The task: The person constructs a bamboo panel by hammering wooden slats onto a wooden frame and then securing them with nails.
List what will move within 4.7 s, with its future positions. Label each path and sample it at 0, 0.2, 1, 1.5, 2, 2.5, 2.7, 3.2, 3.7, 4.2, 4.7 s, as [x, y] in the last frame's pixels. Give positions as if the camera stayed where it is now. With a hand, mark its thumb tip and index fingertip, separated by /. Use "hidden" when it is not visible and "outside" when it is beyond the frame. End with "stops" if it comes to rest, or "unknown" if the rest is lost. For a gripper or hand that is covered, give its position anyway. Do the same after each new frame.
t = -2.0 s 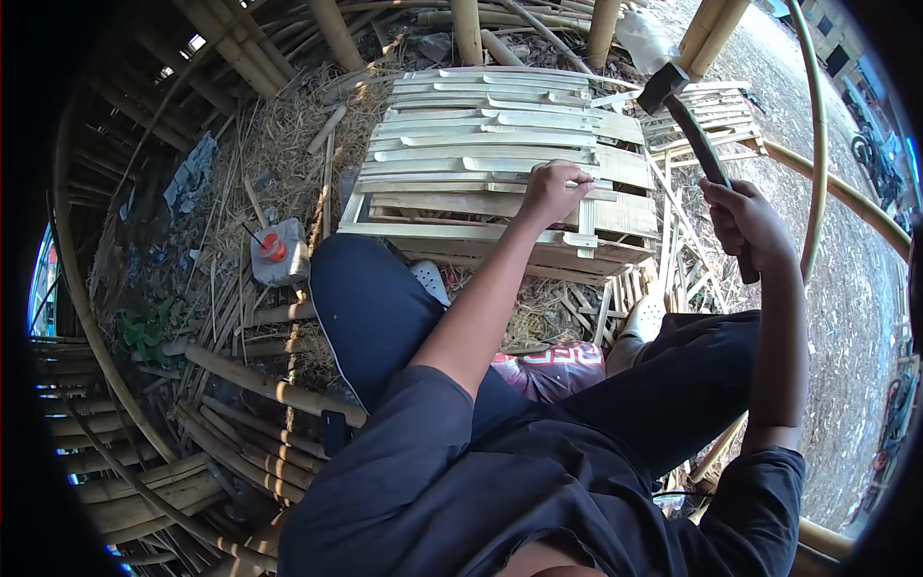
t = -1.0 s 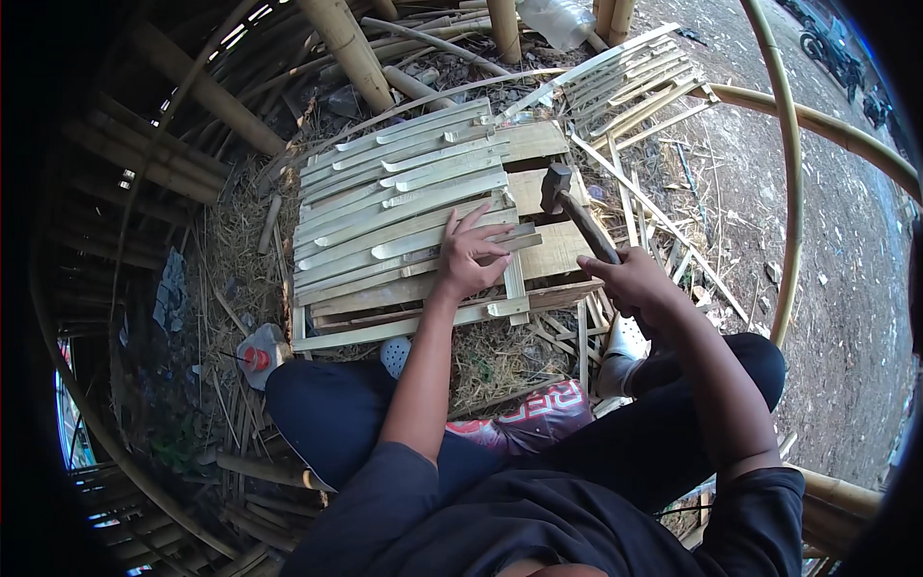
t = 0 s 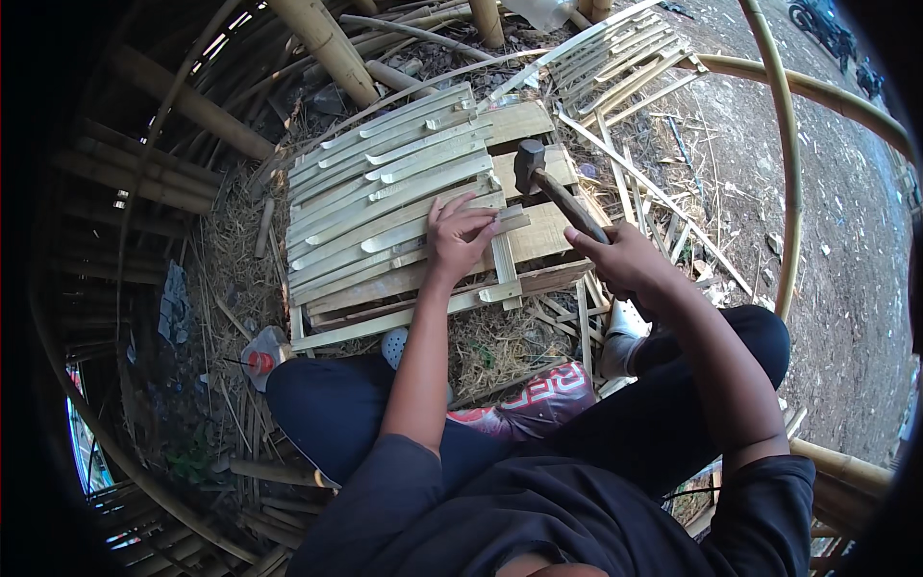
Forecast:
wooden-handled hammer: [565, 202] [550, 207] [536, 237] [536, 238] [535, 227] [537, 239] stops
right hand: [566, 233]/[599, 264] [561, 232]/[588, 271] [556, 262]/[586, 291] [555, 264]/[585, 287] [553, 256]/[587, 282] [554, 263]/[590, 287] [552, 262]/[588, 283] stops

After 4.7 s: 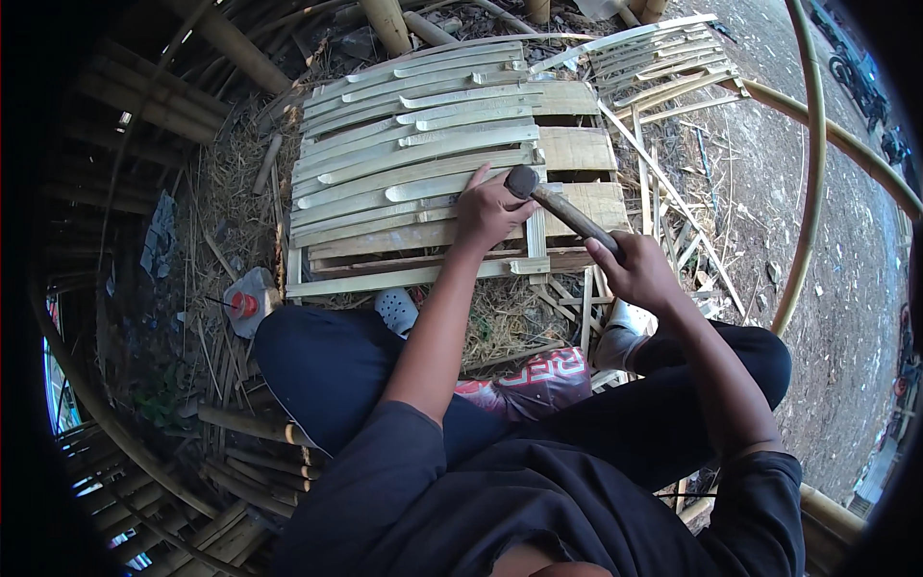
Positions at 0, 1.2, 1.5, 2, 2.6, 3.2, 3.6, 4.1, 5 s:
left hand: [535, 206]/[526, 199] [534, 206]/[525, 201] [530, 208]/[522, 203] [523, 207]/[524, 175] [538, 203]/[530, 194] [534, 207]/[529, 178] [532, 206]/[524, 193] [534, 203]/[527, 197] [518, 208]/[521, 181]

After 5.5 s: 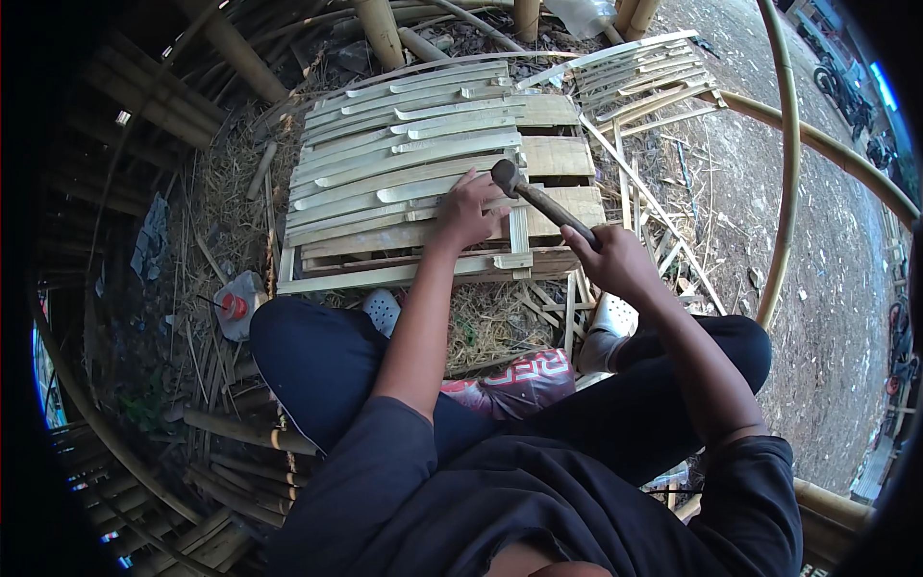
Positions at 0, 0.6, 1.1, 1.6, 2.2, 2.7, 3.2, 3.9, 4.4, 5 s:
wooden-handled hammer: [547, 206] [597, 182] [596, 188] [569, 186] [551, 191] [558, 168] [564, 154] [548, 168] [572, 170] [622, 165]
left hand: [505, 214]/[504, 195] [486, 209]/[511, 187] [491, 208]/[506, 186] [323, 195]/[303, 186] [268, 252]/[281, 257] [272, 243]/[278, 263] [270, 248]/[278, 270] [284, 277]/[292, 289] [332, 192]/[322, 180] [493, 198]/[495, 177]
right hand: [566, 233]/[597, 262] [608, 205]/[630, 256] [586, 210]/[611, 243] [537, 208]/[543, 220] [517, 223]/[524, 229] [525, 215]/[534, 213] [533, 199]/[544, 199] [524, 213]/[537, 212] [544, 195]/[548, 199] [602, 201]/[628, 213]

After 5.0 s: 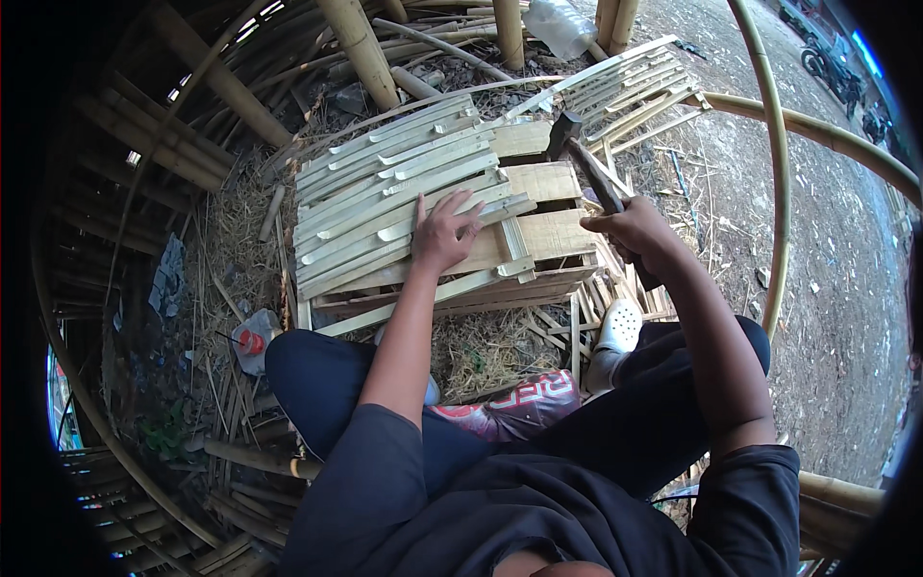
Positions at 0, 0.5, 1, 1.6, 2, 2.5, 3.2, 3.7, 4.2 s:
wooden-handled hammer: [600, 183] [550, 195] [542, 209] [546, 221] [539, 216] [544, 223] [550, 223] [555, 214] [562, 229]
right hand: [583, 221]/[610, 230] [565, 214]/[600, 243] [563, 232]/[598, 246] [564, 240]/[595, 248] [560, 239]/[593, 248] [563, 244]/[597, 250] [563, 239]/[594, 259] [562, 244]/[585, 265] [568, 255]/[590, 270]

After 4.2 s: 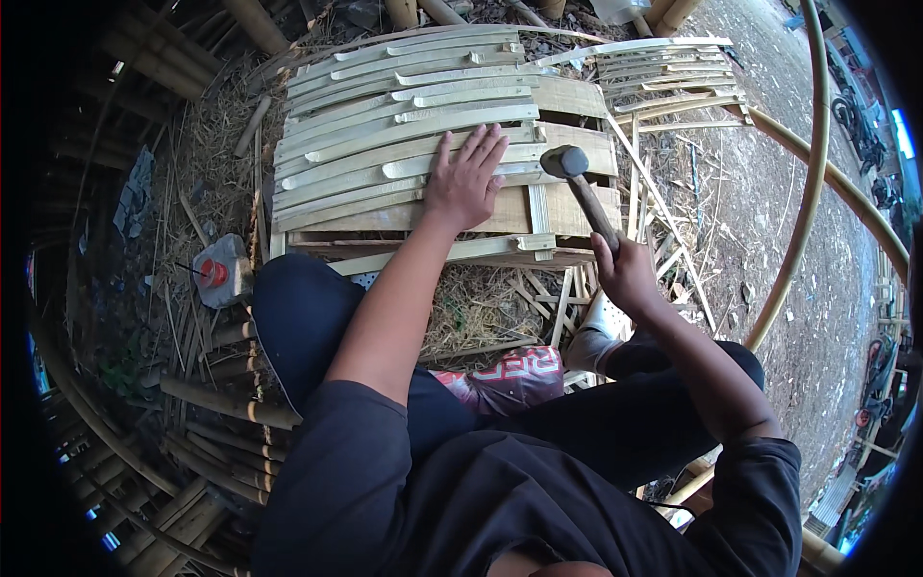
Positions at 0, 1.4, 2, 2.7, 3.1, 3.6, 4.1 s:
wooden-handled hammer: [590, 203] [604, 172] [641, 184] [573, 207] [665, 177] [653, 141] [598, 178]
right hand: [591, 234]/[608, 254] [602, 215]/[612, 242] [619, 219]/[620, 250] [586, 234]/[603, 256] [636, 223]/[625, 240] [639, 202]/[634, 233] [600, 232]/[611, 252]

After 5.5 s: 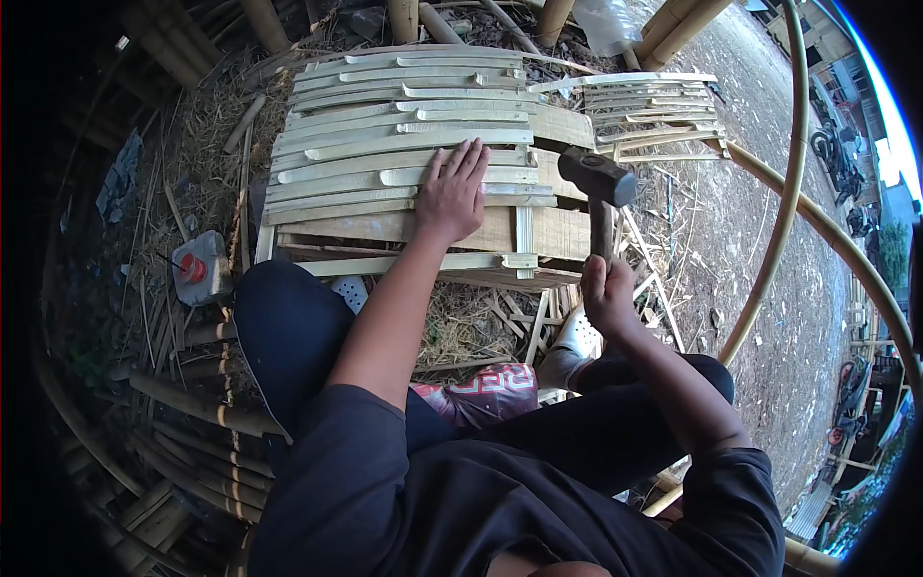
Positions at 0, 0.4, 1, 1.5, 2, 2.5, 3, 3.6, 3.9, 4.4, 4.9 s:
wooden-handled hammer: [600, 221] [657, 174] [672, 202] [660, 185] [593, 185] [662, 178] [667, 188] [637, 187] [586, 199] [551, 214] [560, 214]
left hand: [480, 186]/[484, 147] [476, 187]/[479, 147] [477, 184]/[479, 143] [474, 185]/[476, 144] [488, 193]/[483, 146] [487, 205]/[491, 164] [476, 193]/[491, 165] [483, 181]/[488, 163] [475, 167]/[476, 132] stops
right hand: [590, 254]/[589, 284] [643, 224]/[623, 258] [646, 243]/[623, 268] [646, 230]/[627, 259] [603, 223]/[607, 267] [662, 199]/[652, 256] [664, 205]/[656, 265] [639, 208]/[637, 264] [592, 228]/[599, 275] [561, 242]/[576, 273] [566, 240]/[583, 275]

